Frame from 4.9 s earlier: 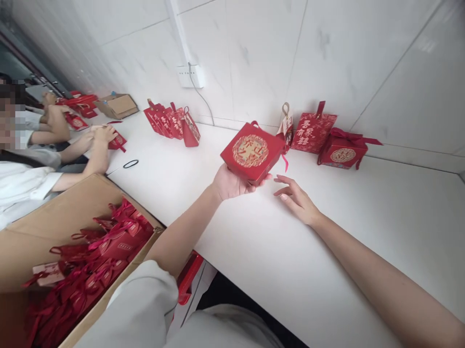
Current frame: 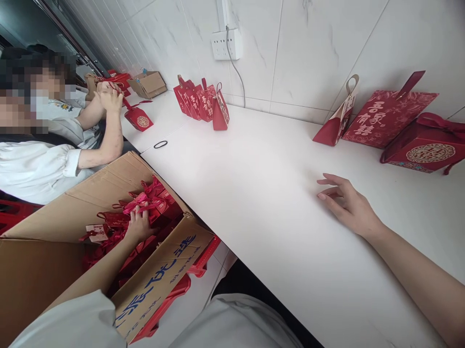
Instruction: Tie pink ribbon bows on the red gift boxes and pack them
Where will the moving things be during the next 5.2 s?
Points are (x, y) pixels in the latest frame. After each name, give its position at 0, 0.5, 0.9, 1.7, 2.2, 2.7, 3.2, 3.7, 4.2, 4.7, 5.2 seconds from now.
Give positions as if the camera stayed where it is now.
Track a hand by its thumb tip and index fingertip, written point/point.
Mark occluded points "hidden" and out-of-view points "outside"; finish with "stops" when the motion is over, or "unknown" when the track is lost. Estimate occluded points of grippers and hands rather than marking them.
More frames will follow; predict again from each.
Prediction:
cartoon couple gift box with gold loop: (336, 123) (336, 123) (336, 123) (336, 123) (340, 119) (325, 178) (331, 180) (352, 205) (341, 202) (335, 198) (348, 183)
left hand: (160, 227)/(147, 205) (164, 221)/(146, 200) (170, 188)/(171, 177) (331, 113)/(325, 117) (336, 106)/(328, 111) (322, 165)/(321, 160) (321, 154)/(319, 165) (347, 185)/(336, 184) (348, 182)/(330, 180) (340, 173)/(327, 170) (341, 172)/(338, 166)
right hand: (322, 197)/(324, 175) (321, 197)/(323, 176) (321, 194)/(320, 176) (318, 189)/(310, 190) (330, 181)/(329, 167) (352, 175)/(337, 169) (369, 171)/(352, 163) (373, 174)/(355, 182) (374, 172)/(357, 178) (357, 175)/(351, 185) (366, 182)/(384, 157)

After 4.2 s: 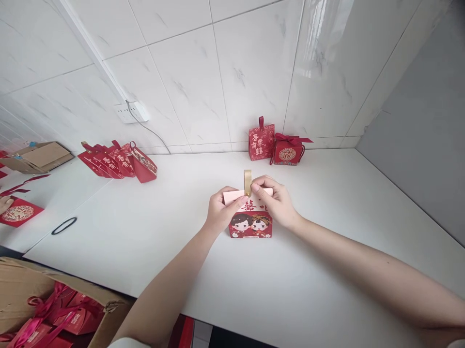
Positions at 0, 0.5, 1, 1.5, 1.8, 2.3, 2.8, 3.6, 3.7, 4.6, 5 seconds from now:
cartoon couple gift box with gold loop: (249, 215) (246, 213) (247, 199) (247, 213) (246, 215) (246, 217) (248, 215) (247, 214) (246, 214) (247, 213) (246, 197)
left hand: (248, 198)/(241, 200) (242, 193)/(236, 193) (241, 192)/(242, 187) (240, 192)/(238, 196) (239, 192)/(234, 204) (240, 192)/(233, 206) (245, 200)/(239, 198) (242, 196)/(238, 201) (241, 195)/(237, 200) (239, 192)/(236, 194) (226, 186)/(228, 193)
right hand: (252, 186)/(251, 192) (247, 191)/(252, 199) (254, 194)/(253, 175) (255, 190)/(257, 177) (254, 196)/(245, 194) (253, 196)/(248, 197) (251, 192)/(252, 187) (249, 192)/(245, 188) (250, 191)/(245, 188) (249, 192)/(250, 184) (258, 184)/(260, 182)

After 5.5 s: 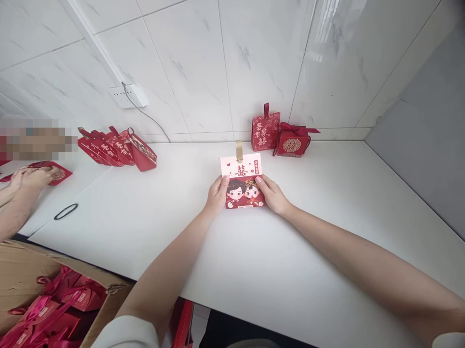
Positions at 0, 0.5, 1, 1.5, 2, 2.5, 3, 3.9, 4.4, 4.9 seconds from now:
cartoon couple gift box with gold loop: (243, 182) (244, 181) (244, 176) (242, 174) (242, 184) (244, 184) (235, 162) (235, 179) (236, 177) (233, 180)
left hand: (229, 178)/(236, 180) (237, 198)/(242, 192) (232, 185)/(239, 184) (227, 176)/(235, 182) (225, 176)/(234, 183) (230, 176)/(241, 184) (231, 180)/(229, 175) (223, 179)/(223, 177) (230, 181)/(218, 169) (239, 192)/(220, 166)
right hand: (257, 178)/(252, 184) (258, 175)/(248, 183) (256, 175)/(252, 184) (258, 174)/(253, 181) (245, 200)/(256, 162) (249, 191)/(254, 164) (265, 172)/(261, 179) (251, 187)/(252, 184) (252, 185)/(248, 182) (248, 194)/(252, 188)

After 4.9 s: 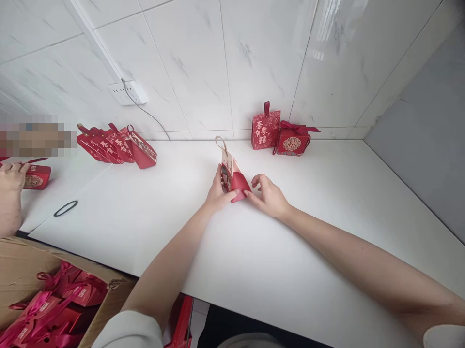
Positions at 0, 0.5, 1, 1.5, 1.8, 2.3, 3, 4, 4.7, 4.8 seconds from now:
cartoon couple gift box with gold loop: (233, 178) (233, 178) (248, 175) (245, 176) (239, 173) (239, 172) (236, 182) (243, 182) stops
left hand: (239, 190)/(220, 164) (237, 190)/(223, 164) (229, 188)/(233, 177) (239, 186)/(237, 178) (226, 177)/(231, 176) (226, 175)/(233, 174) (218, 168)/(235, 173) (238, 182)/(235, 184) (239, 184)/(237, 182) (243, 190)/(238, 182)
right hand: (247, 192)/(252, 187) (249, 192)/(252, 199) (253, 188)/(255, 191) (260, 173)/(265, 183) (250, 187)/(251, 194) (256, 176)/(261, 189) (248, 197)/(252, 181) (255, 179)/(260, 168) (259, 175)/(262, 170) (259, 174)/(262, 170)

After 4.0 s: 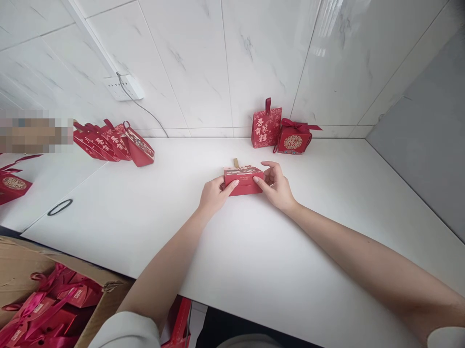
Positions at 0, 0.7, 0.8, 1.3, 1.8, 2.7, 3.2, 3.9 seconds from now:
left hand: (238, 181)/(235, 183) (239, 183)/(237, 181) (243, 190)/(237, 181) (242, 188)/(238, 183) (242, 188)/(238, 184) (233, 178)/(236, 186) (234, 178)/(236, 186) (229, 177)/(228, 195)
right hand: (255, 178)/(261, 167) (260, 174)/(262, 168) (260, 173)/(262, 169) (250, 184)/(257, 169) (251, 185)/(256, 169) (251, 185)/(256, 169) (251, 185)/(256, 170) (260, 172)/(262, 181)

